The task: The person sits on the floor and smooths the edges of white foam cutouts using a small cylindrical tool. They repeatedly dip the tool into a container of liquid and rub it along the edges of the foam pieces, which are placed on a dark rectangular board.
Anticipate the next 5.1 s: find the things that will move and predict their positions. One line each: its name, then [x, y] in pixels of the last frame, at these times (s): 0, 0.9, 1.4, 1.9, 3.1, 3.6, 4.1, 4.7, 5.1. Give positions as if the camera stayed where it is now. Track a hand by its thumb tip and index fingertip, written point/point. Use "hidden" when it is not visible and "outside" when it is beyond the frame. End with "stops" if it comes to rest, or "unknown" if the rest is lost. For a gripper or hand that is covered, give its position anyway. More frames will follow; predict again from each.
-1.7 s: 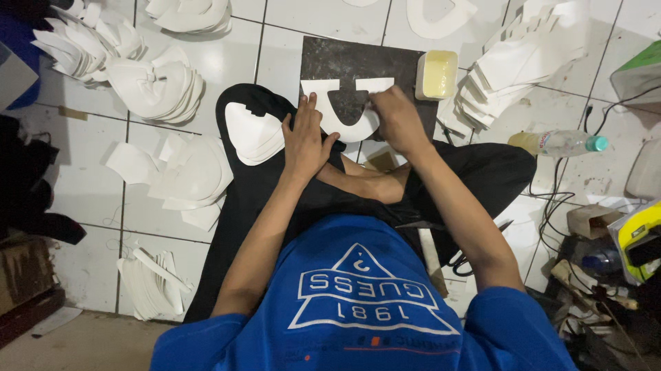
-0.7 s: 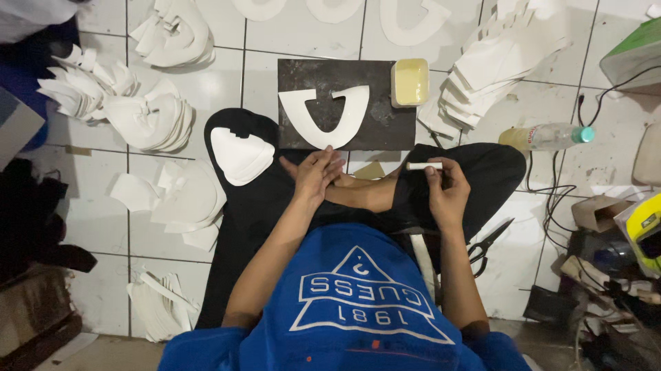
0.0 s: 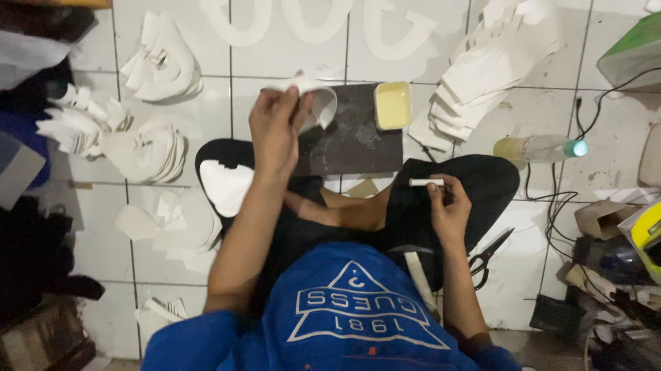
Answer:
small white cylindrical applicator tool: [427, 182] [469, 185] [446, 175] [453, 166] [410, 132] [421, 148] [381, 138] [393, 171] [390, 173]
small yellow rectangular container: [393, 105] [393, 105] [393, 105] [393, 105] [380, 136] [376, 142] stops
left hand: [295, 85]/[288, 95] outside [332, 178]/[336, 181] [229, 181]/[207, 183] [335, 131]/[364, 124] [282, 185]/[289, 190] [197, 196]/[202, 194] [231, 193]/[203, 192] [216, 194]/[205, 198]
right hand: [432, 184]/[434, 178] [475, 187]/[475, 182] [452, 180]/[455, 174] [453, 170]/[463, 164] [419, 131]/[413, 132] [424, 152]/[428, 148] [378, 137]/[380, 134] [391, 170]/[400, 165] [391, 176]/[393, 169]

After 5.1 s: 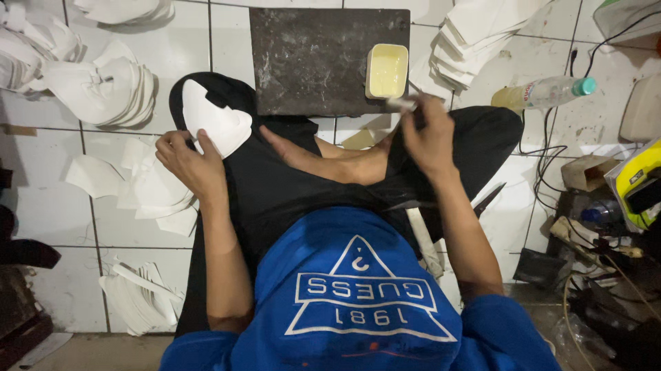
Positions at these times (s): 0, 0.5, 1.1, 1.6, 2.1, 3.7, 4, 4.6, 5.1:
small white cylindrical applicator tool: [403, 104] [421, 90] [417, 89] [498, 98] [439, 151] [451, 165] [407, 162] [426, 183] [397, 156]
white notched triangular foam cutout: [215, 121] [248, 89] [290, 80] [314, 97] [343, 122] [318, 105] [345, 130] [349, 186] [345, 212]
left hand: [199, 134]/[187, 136] [274, 102]/[245, 86] [330, 104]/[305, 79] [343, 129]/[317, 101] [362, 157]/[316, 136] [298, 140]/[275, 139] [353, 151]/[349, 130] [355, 167]/[350, 171] [367, 200]/[350, 194]
right hand: [404, 108]/[407, 99] [415, 95]/[424, 92] [414, 91]/[421, 85] [500, 104]/[499, 98] [440, 156]/[441, 144] [451, 175]/[445, 159] [416, 163]/[405, 155] [424, 192]/[420, 177] [392, 157]/[385, 148]

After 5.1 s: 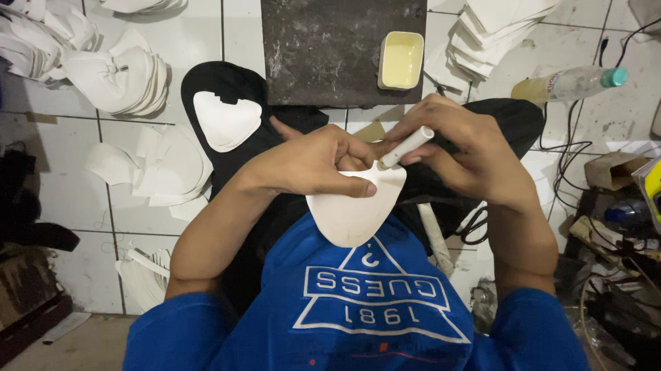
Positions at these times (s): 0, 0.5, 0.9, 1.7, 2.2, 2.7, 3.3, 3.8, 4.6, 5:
small white cylindrical applicator tool: [406, 147] [414, 141] [419, 138] [411, 114] [410, 138] [431, 143] [419, 132] [418, 136] [418, 126] [415, 145]
white notched triangular foam cutout: [352, 204] [348, 197] [358, 181] [364, 161] [360, 157] [364, 144] [363, 161] [363, 162] [357, 146] [348, 137]
left hand: [374, 192]/[357, 186] [369, 180]/[388, 158] [371, 154]/[376, 151] [366, 131]/[355, 143] [361, 128]/[365, 125] [360, 135]/[360, 114] [372, 168]/[346, 170] [372, 168]/[346, 172] [364, 149]/[348, 164] [358, 138]/[360, 145]
right hand: [400, 148]/[394, 138] [407, 142]/[400, 139] [409, 137]/[407, 134] [407, 115]/[400, 113] [411, 135]/[400, 130] [419, 149]/[425, 137] [409, 137]/[417, 122] [409, 143]/[413, 134] [412, 130]/[409, 124] [414, 142]/[412, 136]

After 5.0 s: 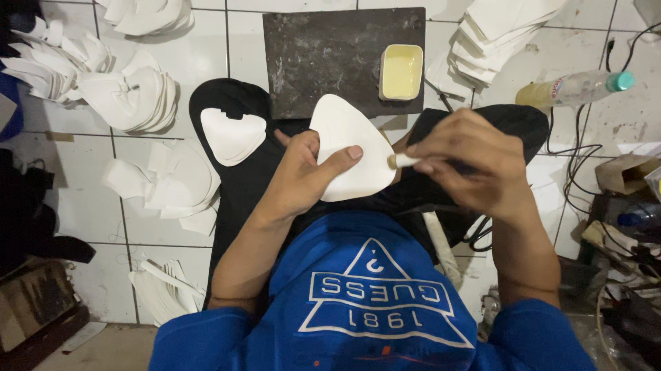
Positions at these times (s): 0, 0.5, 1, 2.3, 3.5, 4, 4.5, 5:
small white cylindrical applicator tool: [413, 160] [450, 151] [431, 144] [426, 145] [424, 75] [407, 72] [419, 105] [438, 109]
white notched triangular foam cutout: [349, 150] [345, 144] [346, 143] [345, 141] [320, 121] [316, 125] [318, 121] [332, 132]
left hand: [358, 151]/[361, 158] [354, 143]/[347, 166] [355, 138]/[345, 168] [357, 134]/[357, 139] [324, 128]/[317, 103] [328, 134]/[315, 109] [337, 126]/[327, 117] [349, 136]/[338, 123]
right hand: [412, 157]/[410, 151] [445, 156]/[439, 140] [423, 148]/[425, 137] [415, 145]/[415, 135] [423, 77]/[424, 70] [406, 71]/[410, 67] [418, 107]/[421, 100] [435, 114]/[434, 105]

